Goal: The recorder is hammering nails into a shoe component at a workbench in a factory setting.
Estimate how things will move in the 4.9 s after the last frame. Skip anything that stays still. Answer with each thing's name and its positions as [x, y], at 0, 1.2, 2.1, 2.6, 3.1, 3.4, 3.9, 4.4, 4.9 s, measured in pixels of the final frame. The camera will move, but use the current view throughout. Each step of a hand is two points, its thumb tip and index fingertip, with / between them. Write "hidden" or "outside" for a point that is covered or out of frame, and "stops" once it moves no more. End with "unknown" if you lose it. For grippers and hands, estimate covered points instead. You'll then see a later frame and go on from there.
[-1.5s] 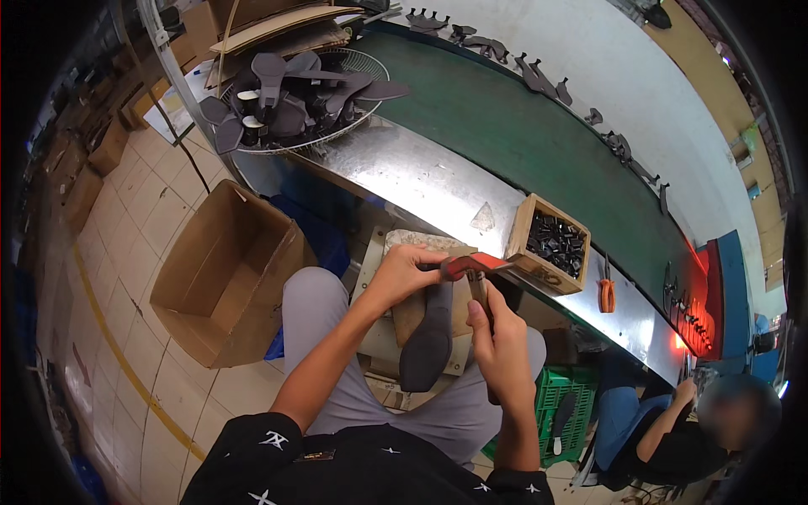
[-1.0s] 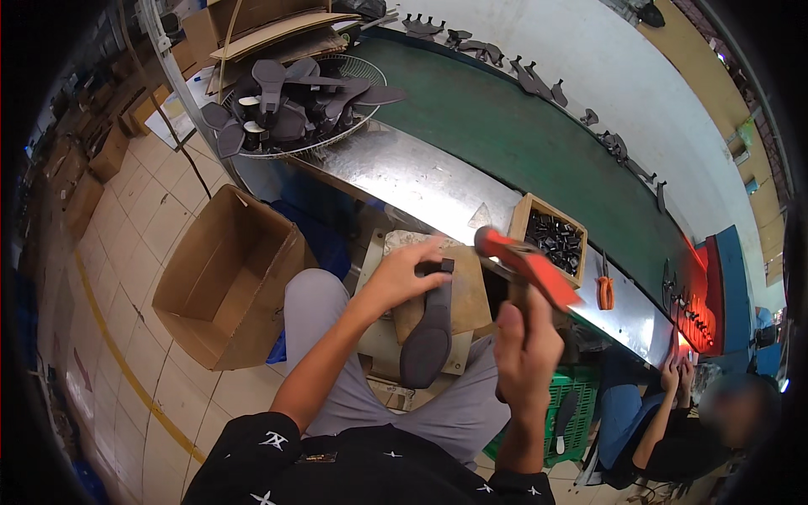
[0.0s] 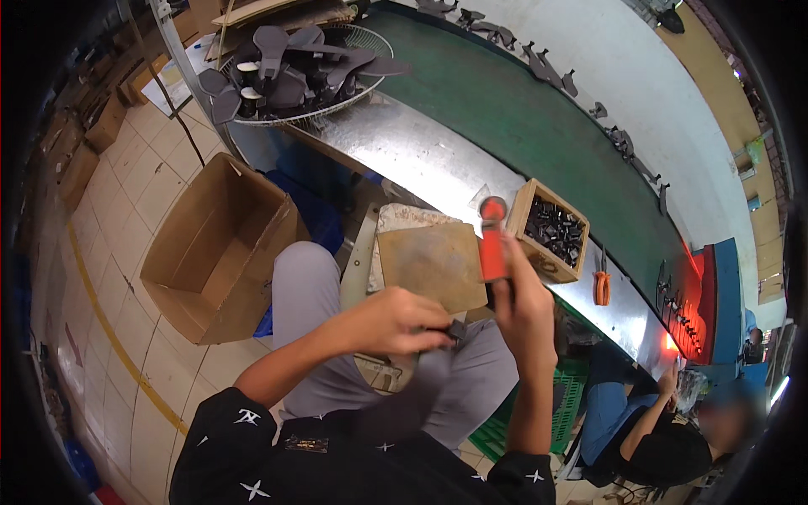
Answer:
red-headed hammer with wooden handle: [496, 263] [451, 289] [450, 288] [555, 277] [517, 264] [571, 273] [445, 268] [442, 275] hidden
dark heeled shoe sole: [417, 391] [426, 437] [427, 407] [432, 294] [428, 305] [432, 278] hidden hidden hidden
dark heeled shoe sole: hidden hidden hidden hidden hidden [644, 319] [644, 319] [643, 319] [518, 291]
left hand: [438, 345]/[438, 332] [457, 417]/[460, 437] [453, 383]/[446, 393] [436, 252]/[438, 237] [436, 270]/[433, 229] [430, 229]/[432, 206] [411, 106]/[405, 85] [426, 229]/[427, 207] [520, 297]/[546, 284]
right hand: [494, 273]/[510, 236] [500, 392]/[441, 399] [457, 310]/[483, 278] [544, 310]/[528, 306] [510, 298]/[505, 305] [557, 300]/[542, 300] [460, 295]/[471, 277] [638, 332]/[641, 335] [556, 323]/[536, 308]

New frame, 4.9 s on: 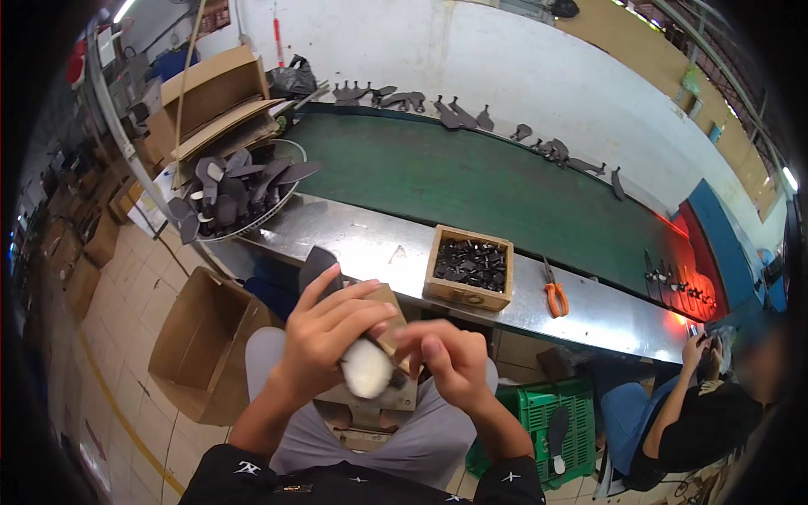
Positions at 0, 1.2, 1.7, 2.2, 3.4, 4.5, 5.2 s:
red-headed hammer with wooden handle: hidden [463, 374] [471, 369] hidden [464, 368] [421, 341] [394, 326]
dark heeled shoe sole: [338, 318] [328, 344] [329, 350] [324, 370] stops
left hand: [377, 328]/[388, 310] [366, 299]/[370, 280] [364, 305]/[370, 290] [368, 335]/[377, 314] [462, 247]/[459, 244] [350, 349]/[353, 321] [337, 324]/[324, 282]
right hand: [418, 343]/[399, 335] [443, 382]/[434, 383] [457, 372]/[446, 375] unknown

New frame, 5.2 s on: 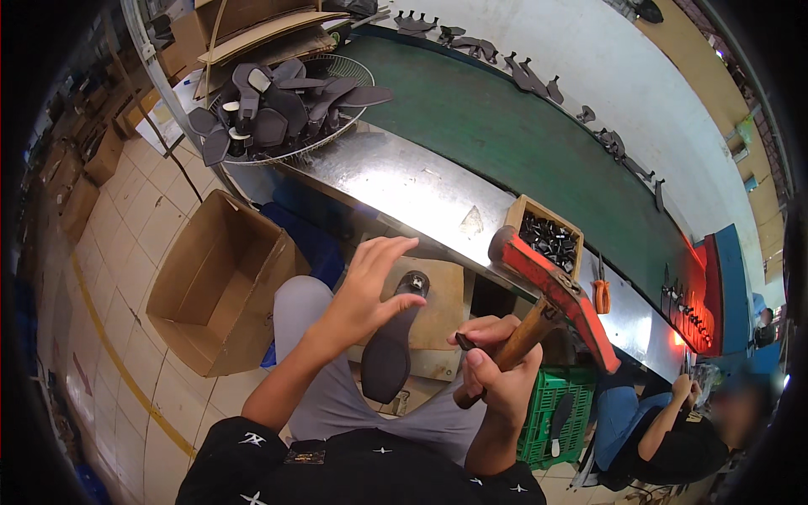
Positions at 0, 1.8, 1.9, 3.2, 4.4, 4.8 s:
red-headed hammer with wooden handle: [530, 328] [458, 280] [458, 285] [518, 330] [434, 322] [434, 322]
dark heeled shoe sole: [393, 338] [412, 343] [412, 343] [416, 340] outside [409, 497]
black heel tip with nail: [465, 342] [416, 276] [416, 277] [416, 279] [446, 487] [444, 448]
left hand: [424, 299]/[420, 247] [418, 290]/[418, 269] [415, 291]/[417, 270] [417, 302]/[399, 236] [419, 498]/[414, 496] [424, 481]/[426, 478]
right hand: [471, 348]/[476, 332] [450, 302]/[454, 275] [451, 309]/[455, 280] [469, 332]/[480, 303] [444, 501]/[442, 469] [446, 467]/[428, 418]

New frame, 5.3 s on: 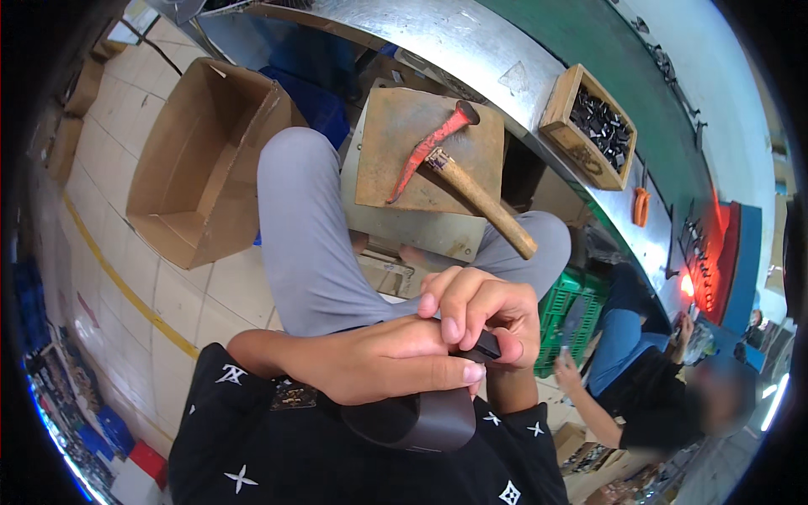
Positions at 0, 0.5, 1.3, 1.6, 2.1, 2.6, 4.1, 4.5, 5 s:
red-headed hammer with wooden handle: [465, 186] [465, 186] [465, 186] [465, 186] [465, 186] [456, 183] [676, 307] [706, 248] [699, 231]
dark heeled shoe sole: [423, 407] [446, 209] hidden hidden hidden hidden hidden hidden hidden
dark heeled shoe sole: hidden [688, 252] [688, 252] [665, 234] [691, 172] [327, 117] [471, 206] stops
black heel tip with nail: hidden hidden hidden hidden hidden hidden [661, 140] [712, 197] [680, 169]
left hand: [478, 372]/[476, 392] [401, 76]/[407, 99] [369, 71]/[370, 38] [318, 87]/[321, 51] [473, 120]/[495, 59] [323, 42]/outside [654, 136]/[669, 137] [697, 191]/[729, 203] [646, 172]/[683, 162]
right hand: [530, 353]/[466, 341] [566, 257]/[536, 232] [663, 259]/[677, 270] [649, 254]/[665, 255] [695, 167]/[686, 158] [440, 191]/[496, 138] [700, 303]/[687, 266] [720, 218]/[711, 160] [688, 199]/[694, 163]

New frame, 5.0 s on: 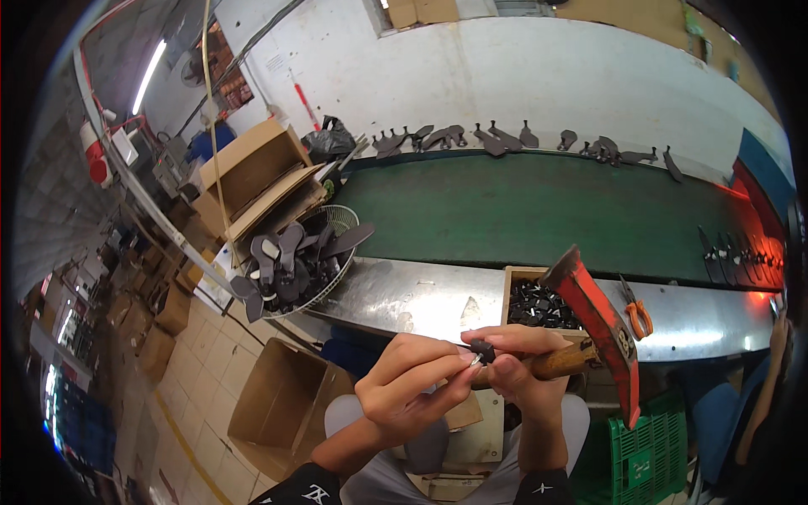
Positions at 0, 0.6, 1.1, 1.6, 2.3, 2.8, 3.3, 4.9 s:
red-headed hammer with wooden handle: [562, 361] [539, 351] [458, 345] [447, 365] [448, 387] [441, 391] [459, 380] [434, 413]
dark heeled shoe sole: [427, 436] [427, 436] [441, 417] [449, 423] [441, 428] [440, 428] [447, 444] outside
black heel tip with nail: [481, 352] [462, 352] [427, 362] [435, 367] [430, 371] [431, 383] [432, 396] [429, 500]
left hand: [468, 370]/[465, 354] [444, 358]/[429, 332] [433, 369]/[430, 355] [440, 379]/[435, 364] [434, 382]/[432, 369] [441, 394]/[385, 342] [432, 405]/[433, 387] outside
right hand: [501, 365]/[494, 336] [467, 357]/[468, 342] [437, 362]/[435, 350] [448, 374]/[443, 360] [442, 403]/[448, 386] [442, 403]/[450, 397] [464, 392]/[467, 375] [436, 491]/[419, 503]

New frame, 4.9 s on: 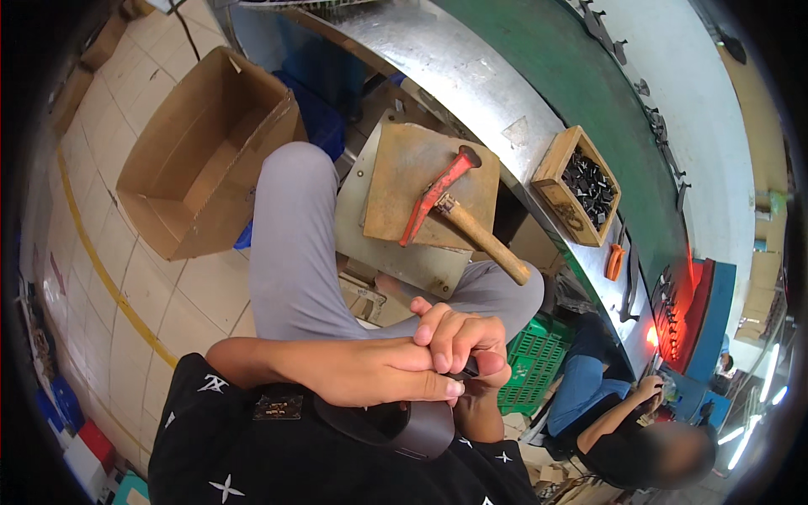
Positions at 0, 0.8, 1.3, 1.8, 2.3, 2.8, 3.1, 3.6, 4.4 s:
red-headed hammer with wooden handle: [467, 223] [467, 223] [510, 302] [536, 356] [551, 392] [547, 384] [579, 351] [598, 324] [540, 181]
dark heeled shoe sole: [401, 417] outside hidden hidden hidden hidden hidden hidden hidden
dark heeled shoe sole: [630, 278] [630, 278] [575, 278] [448, 276] [434, 226] [434, 226] [434, 226] [434, 226] [425, 232]
black heel tip with nail: hidden hidden hidden hidden hidden hidden [598, 183] [557, 291] [501, 160]
left hand: [459, 392]/[455, 406] outside [549, 230]/[599, 189] [468, 292]/[504, 225] [528, 146]/[530, 118] [560, 148]/[560, 150] [599, 185]/[594, 180] [550, 297]/[560, 275] [463, 183]/[464, 149]
right hand: [511, 366]/[451, 368] [625, 300]/[639, 299] [603, 231]/[610, 216] [475, 274]/[485, 243] [539, 387]/[531, 380] [540, 361]/[535, 354] [570, 327]/[572, 311] [555, 294]/[567, 257] [504, 176]/[507, 166]

